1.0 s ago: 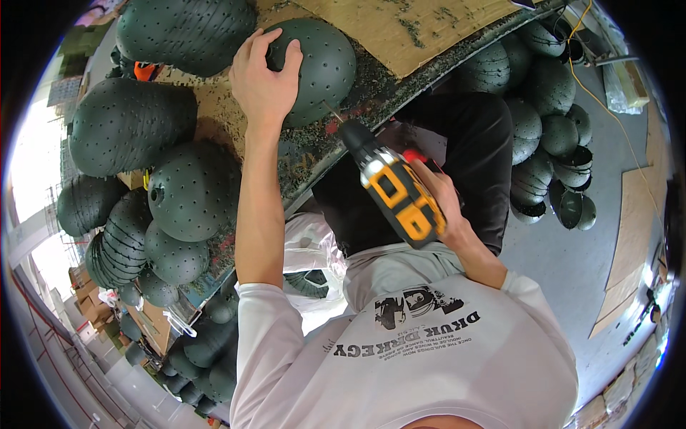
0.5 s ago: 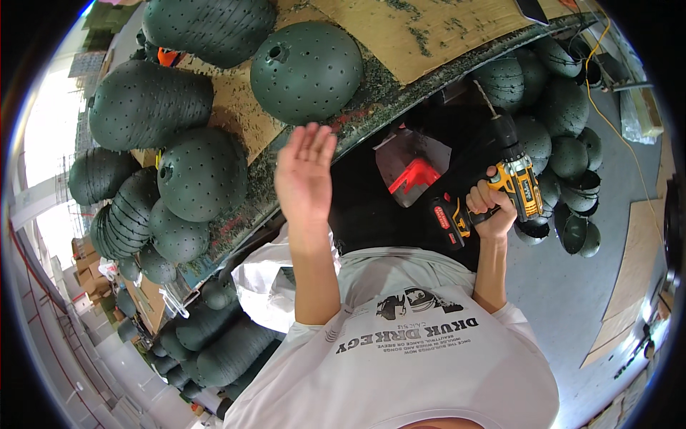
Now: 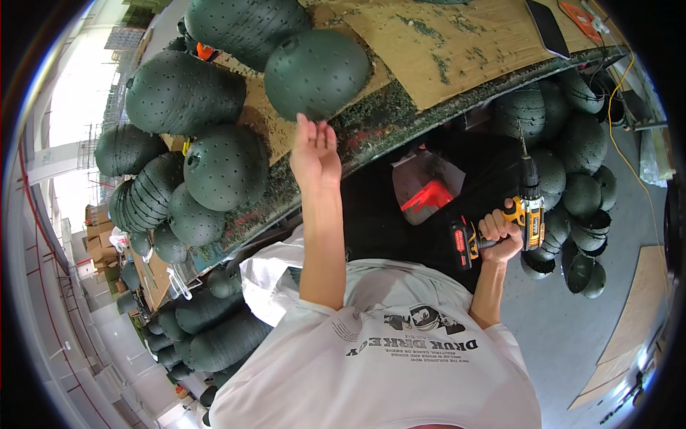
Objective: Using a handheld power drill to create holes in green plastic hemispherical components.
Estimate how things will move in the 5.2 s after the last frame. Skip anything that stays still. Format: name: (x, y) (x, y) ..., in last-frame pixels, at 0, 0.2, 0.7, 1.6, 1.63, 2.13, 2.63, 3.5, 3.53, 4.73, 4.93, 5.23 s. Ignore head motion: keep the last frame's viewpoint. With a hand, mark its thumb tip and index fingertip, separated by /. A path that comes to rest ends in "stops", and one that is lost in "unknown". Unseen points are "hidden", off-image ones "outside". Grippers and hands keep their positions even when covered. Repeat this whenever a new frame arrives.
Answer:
green perforated plastic hemisphere: (316, 74) (317, 67) (341, 84) (331, 91) (332, 92) stops
yellow and black cordless drill: (526, 217) (527, 215) (527, 215) (524, 214) (524, 214) (466, 211) (442, 210) (443, 220) (442, 220) (502, 229) (515, 222) (509, 220)
left hand: (302, 118)/(310, 117) (297, 88)/(305, 81) (271, 98)/(298, 80) (262, 95)/(270, 90) (262, 94)/(270, 90) (324, 66)/(313, 52) (322, 65)/(312, 54) (326, 67)/(313, 55) (325, 67)/(313, 55) (267, 108)/(267, 105) (316, 148)/(337, 142) (318, 135)/(343, 134)
right hand: (510, 225)/(509, 204) (509, 224)/(509, 203) (509, 223)/(509, 203) (504, 224)/(504, 203) (504, 225)/(503, 203) (433, 228)/(436, 211) (422, 225)/(420, 217) (417, 228)/(425, 206) (417, 226)/(426, 205) (466, 242)/(466, 219) (487, 234)/(483, 213) (479, 238)/(475, 213)

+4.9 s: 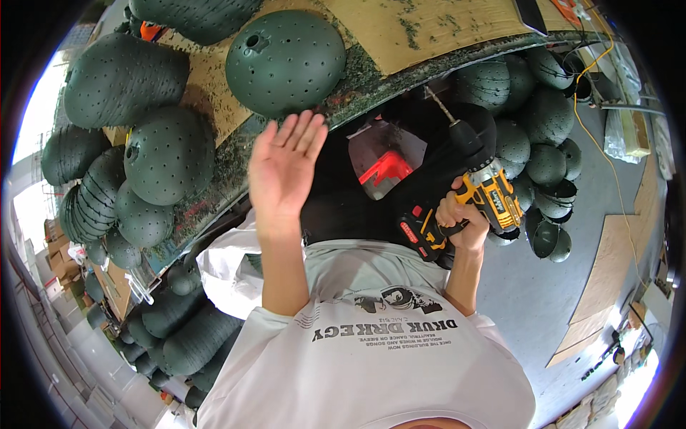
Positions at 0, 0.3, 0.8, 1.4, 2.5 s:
green perforated plastic hemisphere: (285, 63) (285, 63) (254, 47) (304, 58) (303, 66)
yellow and black cordless drill: (489, 192) (482, 190) (491, 200) (481, 203) (409, 198)
left hand: (266, 121)/(290, 114) (268, 107)/(295, 105) (234, 86)/(235, 73) (232, 81)/(246, 71) (301, 19)/(288, 12)
right hand: (459, 205)/(453, 183) (452, 210)/(444, 184) (458, 215)/(451, 188) (446, 220)/(441, 194) (389, 206)/(395, 188)

